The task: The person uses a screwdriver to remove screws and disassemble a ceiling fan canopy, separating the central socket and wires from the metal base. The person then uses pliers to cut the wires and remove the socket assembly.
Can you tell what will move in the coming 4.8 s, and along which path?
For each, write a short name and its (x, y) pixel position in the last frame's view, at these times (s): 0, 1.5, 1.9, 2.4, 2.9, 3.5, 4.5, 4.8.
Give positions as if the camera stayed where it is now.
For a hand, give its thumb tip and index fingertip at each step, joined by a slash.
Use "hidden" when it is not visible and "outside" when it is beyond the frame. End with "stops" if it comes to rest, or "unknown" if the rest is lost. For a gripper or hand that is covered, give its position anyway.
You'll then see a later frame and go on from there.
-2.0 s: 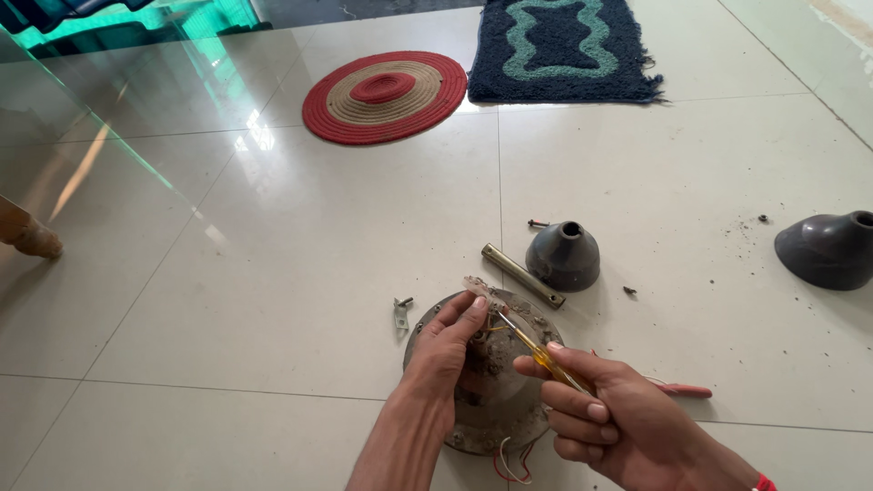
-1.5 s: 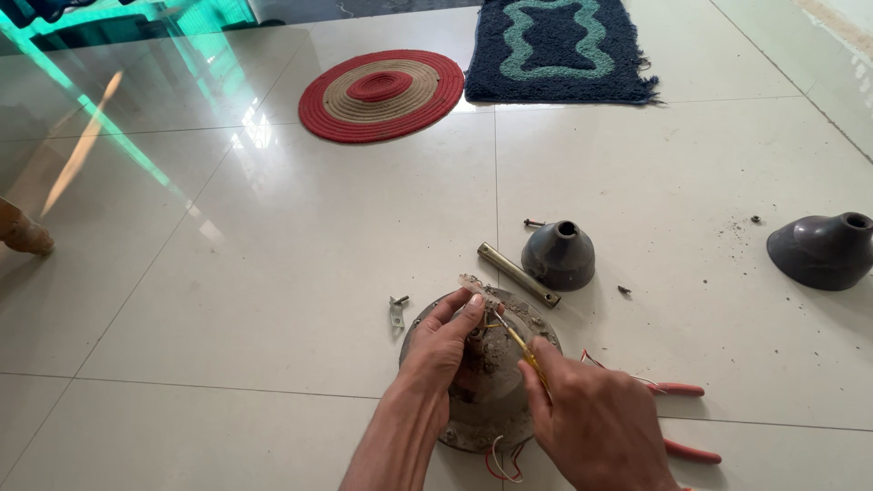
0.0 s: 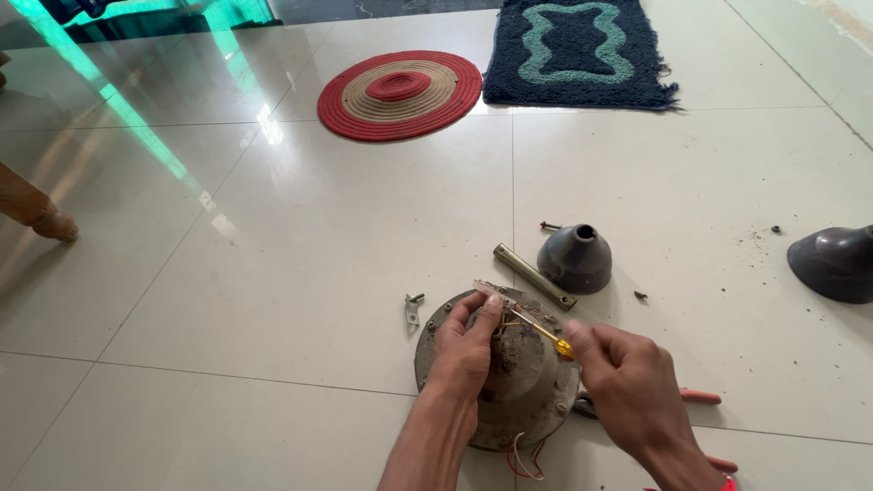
yellow-handled screwdriver: (557, 342) (567, 339) (565, 342) (549, 337) (543, 336) (538, 340) (553, 341) (553, 342)
left hand: (497, 299)/(499, 301) (494, 299)/(498, 301) (491, 302)/(494, 306) (485, 288)/(489, 300) (481, 291)/(489, 299) (478, 298)/(500, 304) (494, 299)/(489, 298) (493, 300)/(488, 299)
right hand: (572, 326)/(583, 368) (565, 334)/(567, 345) (551, 350)/(564, 323) (542, 346)/(549, 345) (552, 331)/(536, 361) (543, 335)/(539, 371) (545, 346)/(553, 323) (559, 329)/(564, 370)

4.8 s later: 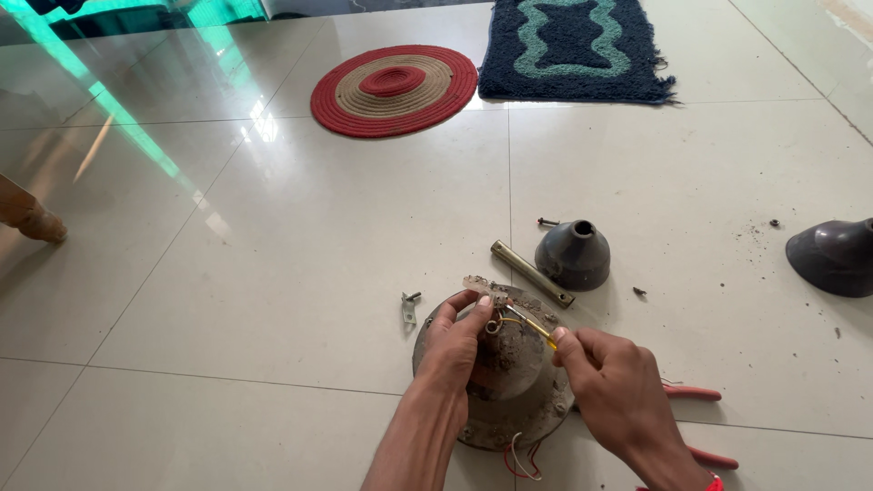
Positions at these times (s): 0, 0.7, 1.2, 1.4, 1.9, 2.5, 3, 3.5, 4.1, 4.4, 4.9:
yellow-handled screwdriver: (551, 340) (548, 338) (557, 333) (555, 336) (560, 331) (559, 329) (564, 328) (557, 338) (536, 324) (530, 320) (542, 330)
left hand: (490, 297)/(485, 296) (488, 301)/(484, 299) (489, 302)/(486, 303) (488, 299)/(485, 300) (489, 300)/(486, 300) (492, 299)/(486, 300) (491, 296)/(485, 299) (488, 291)/(481, 296) (508, 301)/(505, 313) (510, 299)/(504, 312) (489, 289)/(496, 302)
right hand: (558, 326)/(563, 367) (553, 326)/(561, 358) (546, 339)/(561, 330) (554, 335)/(566, 344) (558, 332)/(563, 331) (557, 325)/(566, 340) (559, 331)/(567, 331) (554, 348)/(560, 334) (522, 320)/(516, 341) (521, 315)/(517, 338) (523, 322)/(535, 341)

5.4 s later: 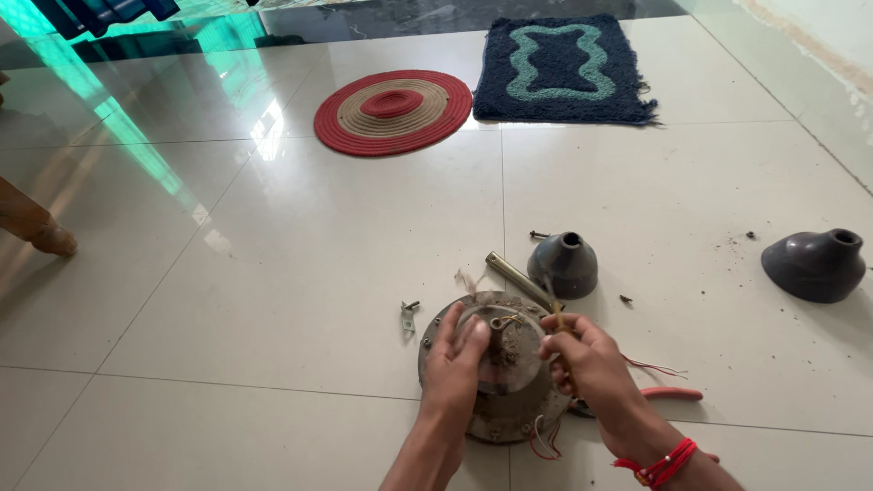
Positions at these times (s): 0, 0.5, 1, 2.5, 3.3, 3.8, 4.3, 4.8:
yellow-handled screwdriver: (561, 325) (552, 324) (523, 338) (538, 346) (544, 340) (544, 339) (539, 340) (535, 333)
left hand: (481, 328)/(455, 310) (508, 335)/(507, 316) (496, 345)/(501, 326) (503, 355)/(506, 326) (509, 343)/(510, 328) (510, 342)/(509, 327) (511, 342)/(510, 325) (508, 334)/(511, 327)
right hand: (550, 341)/(543, 328) (529, 334)/(531, 313) (517, 348)/(515, 339) (516, 353)/(515, 356) (518, 351)/(518, 348) (518, 346)/(513, 343) (515, 345)/(522, 348) (519, 341)/(512, 335)

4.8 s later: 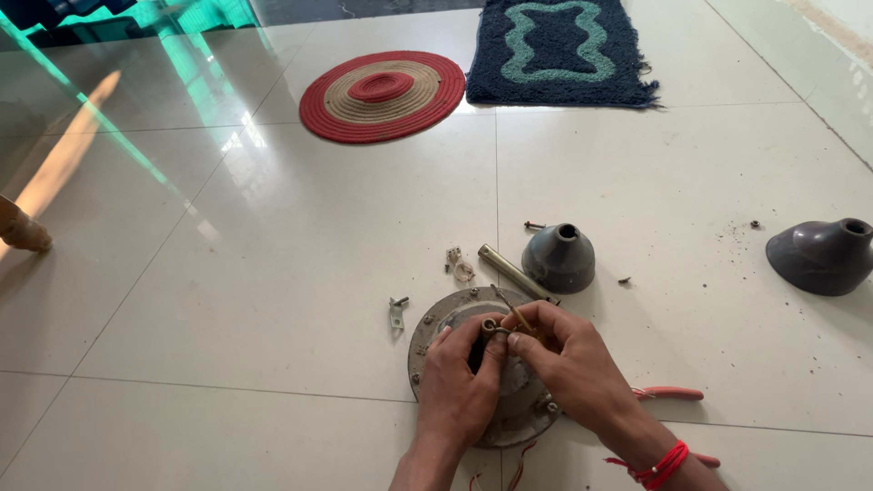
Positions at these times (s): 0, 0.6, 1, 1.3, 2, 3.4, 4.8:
yellow-handled screwdriver: (529, 329) (540, 329) (530, 326) (538, 331) (535, 327) (519, 347) (523, 324)
left hand: (502, 331)/(504, 323) (501, 332)/(501, 324) (497, 333)/(500, 323) (501, 332)/(506, 324) (499, 328)/(502, 319) (475, 324)/(496, 320) (513, 336)/(495, 328)

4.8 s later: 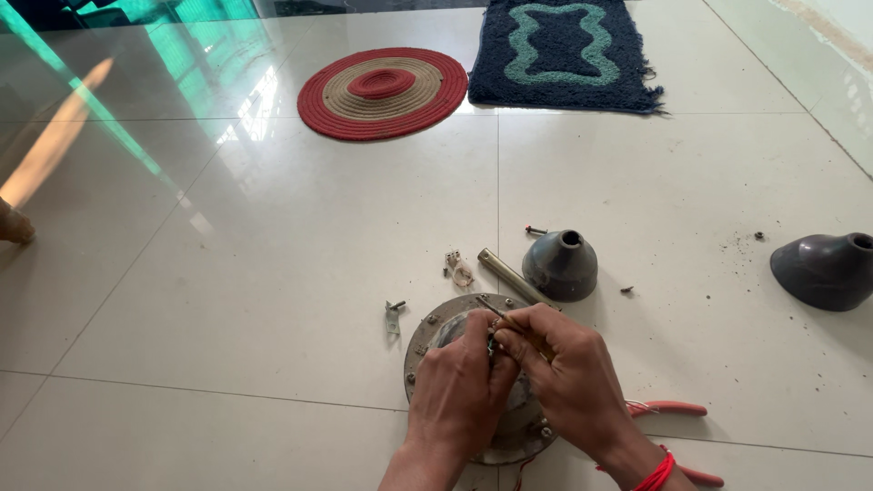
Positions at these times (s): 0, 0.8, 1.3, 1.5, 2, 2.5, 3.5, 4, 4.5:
yellow-handled screwdriver: (522, 331) (534, 330) (549, 359) (547, 369) (541, 368) stops
left hand: (512, 343)/(493, 334) (507, 332)/(506, 336) (477, 323)/(488, 333) (474, 325)/(497, 340) (470, 325)/(497, 340) (470, 326)/(500, 336) (469, 324)/(503, 345) (470, 323)/(502, 343) (473, 321)/(494, 353)
right hand: (503, 334)/(500, 329) (511, 334)/(507, 321) (537, 359)/(535, 358) (536, 374)/(537, 369) (523, 369)/(529, 372) (527, 366)/(525, 378) stops

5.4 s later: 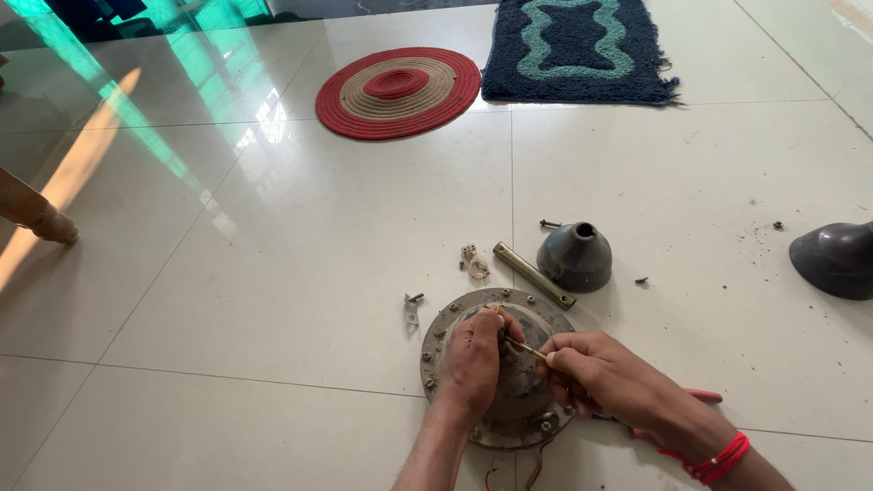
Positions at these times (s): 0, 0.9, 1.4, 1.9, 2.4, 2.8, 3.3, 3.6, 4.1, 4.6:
yellow-handled screwdriver: (554, 363) (546, 370) (541, 389) (548, 389) (539, 376) (582, 344) (563, 344) (541, 341) (531, 346) (529, 343)
left hand: (489, 310)/(515, 342) (500, 317)/(517, 349) (503, 318)/(521, 346) (496, 313)/(521, 345) (484, 310)/(529, 339) (498, 308)/(522, 323) (501, 318)/(502, 303) (494, 315)/(495, 314) stops
right hand: (554, 353)/(546, 380) (541, 359)/(534, 386) (538, 362)/(526, 388) (544, 365)/(521, 371) (529, 349)/(497, 363) (577, 308)/(554, 336) (542, 327)/(529, 338) (516, 342)/(507, 329) (505, 342)/(500, 332) (509, 342)/(506, 334)

